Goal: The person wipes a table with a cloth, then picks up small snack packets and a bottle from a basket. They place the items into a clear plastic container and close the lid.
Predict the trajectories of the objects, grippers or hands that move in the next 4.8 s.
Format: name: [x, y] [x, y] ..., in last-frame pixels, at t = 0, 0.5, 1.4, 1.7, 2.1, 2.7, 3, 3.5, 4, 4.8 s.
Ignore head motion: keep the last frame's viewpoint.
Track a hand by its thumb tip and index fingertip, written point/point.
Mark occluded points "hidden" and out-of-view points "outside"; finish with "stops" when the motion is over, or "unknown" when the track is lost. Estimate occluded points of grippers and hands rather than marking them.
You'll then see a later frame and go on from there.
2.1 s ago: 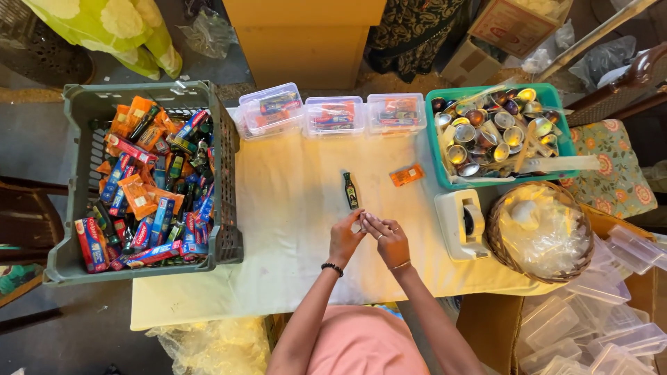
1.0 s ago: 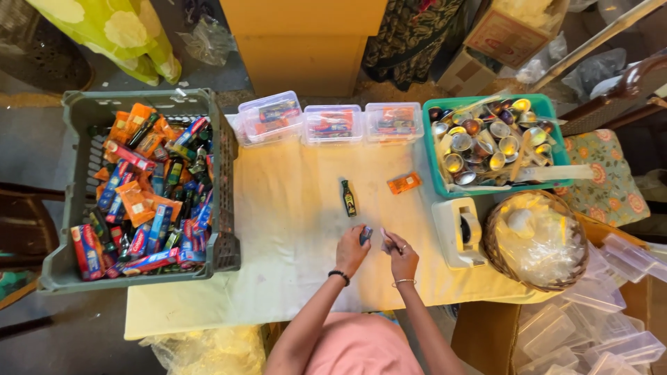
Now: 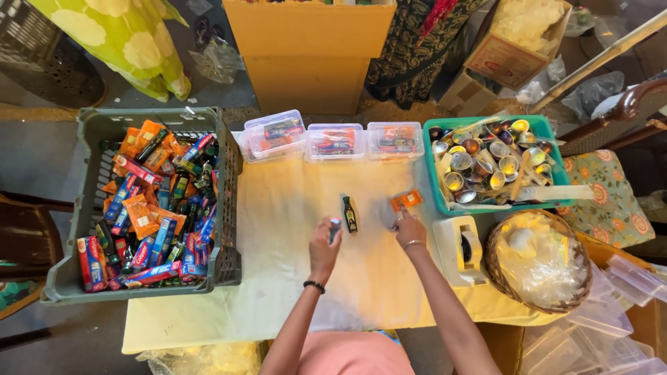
small orange packet: [405, 200] [377, 249] [382, 251] [376, 260] [376, 258] [388, 231] [393, 234] [390, 231] [395, 234] [383, 233]
small brown folded cloth: [400, 220] [377, 268] [376, 261] [390, 246] [385, 254] [382, 277] [399, 239] [382, 241] [392, 243] [381, 234]
left hand: [340, 230]/[328, 216] [350, 288]/[359, 264] [354, 293]/[365, 268] [355, 291]/[367, 267] [352, 293]/[365, 267] [361, 281]/[365, 250] [367, 269]/[377, 243] [373, 260]/[376, 252] [373, 265]/[377, 247] [364, 270]/[374, 247]
right hand: [397, 227]/[392, 224] [375, 275]/[377, 274] [383, 264]/[373, 256] [392, 248]/[386, 236] [387, 258]/[381, 253] [387, 280]/[378, 271] [400, 244]/[397, 236] [386, 246]/[378, 236] [391, 246]/[387, 239] [386, 238]/[385, 237]

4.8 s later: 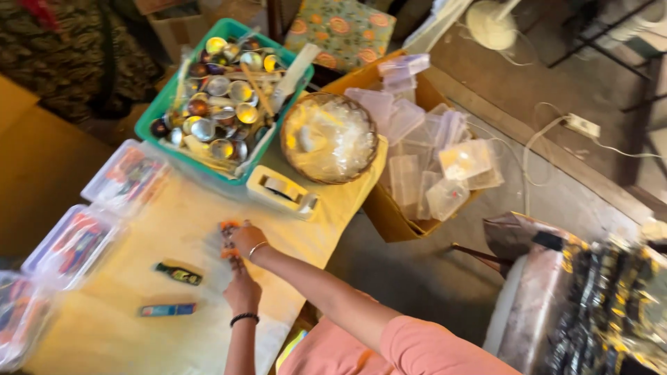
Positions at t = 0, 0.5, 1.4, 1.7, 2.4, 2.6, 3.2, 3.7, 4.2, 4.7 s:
small orange packet: [228, 239] [236, 253] [224, 256] [221, 260] [215, 272] [210, 279] [203, 282] [195, 278] [173, 239] [173, 239]
small brown folded cloth: [230, 239] [237, 258] [231, 254] [231, 252] [227, 245] [224, 253] [229, 252] [237, 271] [240, 244] [257, 260]
left hand: [248, 281]/[235, 256] [265, 290]/[260, 278] [277, 287]/[256, 259] [277, 287]/[257, 258] [278, 289]/[256, 260] [278, 289]/[256, 260] [281, 290]/[257, 262] [286, 288]/[259, 263] [263, 255]/[251, 252] [252, 232]/[245, 213]
right hand: [237, 238]/[236, 236] [245, 267]/[238, 262] [246, 248]/[238, 240] [244, 244]/[241, 235] [235, 235]/[238, 226] [243, 247]/[235, 237] [248, 243]/[246, 234] [262, 264]/[247, 260] [268, 236]/[251, 239] [275, 255]/[269, 257]

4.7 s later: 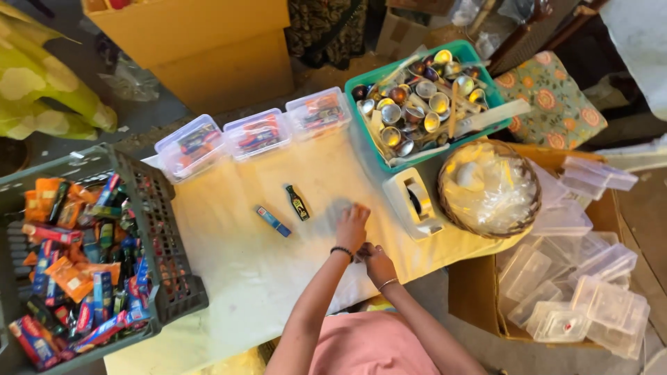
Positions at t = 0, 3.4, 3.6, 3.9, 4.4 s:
small brown folded cloth: [362, 253] [361, 197] stops
small clear plastic bag: hidden hidden [503, 187] [490, 190] [377, 222]
right hand: [364, 258]/[358, 256] [490, 182]/[493, 183] [506, 180]/[505, 179] [501, 173]/[503, 171] [388, 199]/[394, 212]

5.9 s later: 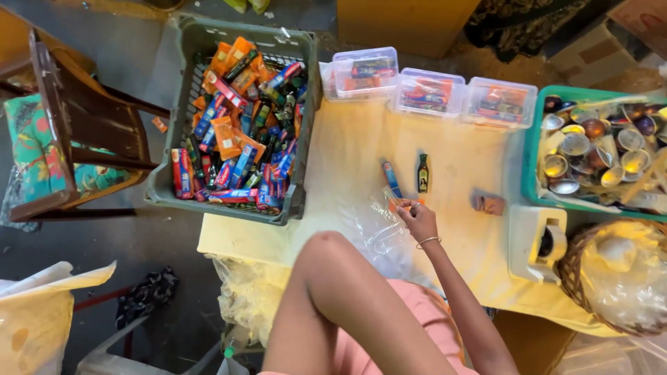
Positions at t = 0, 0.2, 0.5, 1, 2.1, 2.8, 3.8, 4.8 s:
blue and red toothpaste box: [392, 179] [392, 179] [392, 179] [392, 179] [403, 211] [398, 224] [370, 193] [362, 190]
small orange packet: [405, 205] [405, 205] [405, 205] [405, 205] [405, 205] [405, 205] [405, 205] [414, 252]
small clear plastic bag: [377, 224] [374, 227] [372, 227] [365, 201] [361, 197] [358, 196] [359, 193] [348, 195]
right hand: [398, 209]/[400, 211] [393, 213]/[395, 213] [395, 214]/[398, 213] [402, 209]/[401, 206] [419, 220]/[409, 217] [412, 233]/[407, 238] [383, 206]/[380, 205] [409, 264]/[421, 242]

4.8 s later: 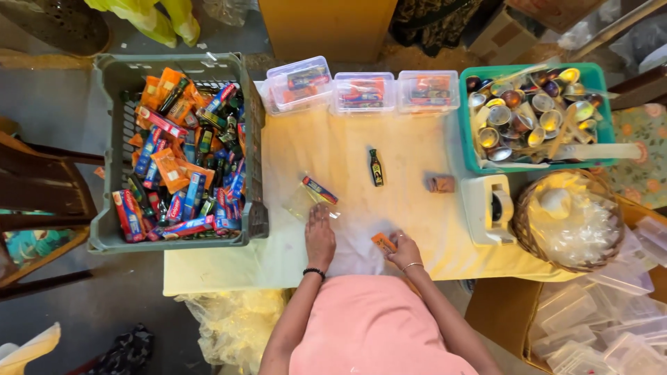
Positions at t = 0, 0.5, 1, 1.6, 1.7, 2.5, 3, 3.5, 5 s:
small orange packet: [385, 244] [344, 230] [333, 211] [320, 200] stops
small dark green bottle: [375, 169] [375, 169] [375, 169] [375, 169] [377, 164] [372, 225] [341, 228] [311, 211] hidden
right hand: [383, 257]/[390, 234] [353, 233]/[351, 222] [344, 219]/[349, 210] [374, 190]/[366, 181] [377, 183]/[372, 170] [384, 214]/[386, 211] [350, 225]/[345, 222] [348, 238]/[340, 224] [362, 238]/[349, 223]

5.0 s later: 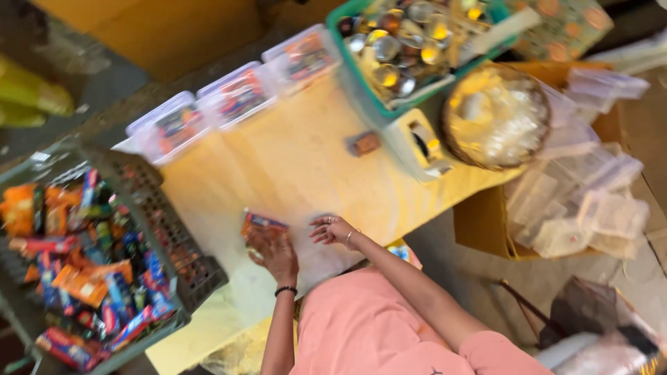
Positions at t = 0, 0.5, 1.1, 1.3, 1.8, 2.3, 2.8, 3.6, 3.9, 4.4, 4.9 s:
small clear plastic bag: [265, 235] [261, 220] [281, 211] [289, 217] [280, 221] [289, 215] stops
clear plastic lidded container: [613, 214] [613, 214] [638, 205] [625, 203] [571, 99] [388, 221] [378, 206] [362, 202] [358, 200] [364, 206] [367, 209]
left hand: [285, 234]/[263, 223] [288, 222]/[269, 212] [305, 203]/[279, 203] [311, 209]/[287, 206] [304, 219]/[282, 214] [335, 214]/[343, 205] [335, 219]/[348, 216] [352, 212]/[331, 202] [354, 216]/[338, 202] [360, 227]/[347, 209] [352, 232]/[349, 225]
right hand: [330, 235]/[311, 225] [507, 233]/[515, 220] [567, 200]/[636, 195] [568, 202]/[615, 185] [568, 126]/[590, 116] [410, 217]/[397, 205] [407, 195]/[394, 199] [405, 209]/[402, 210] [403, 208]/[394, 212] [400, 210]/[389, 209] [347, 207]/[342, 205]

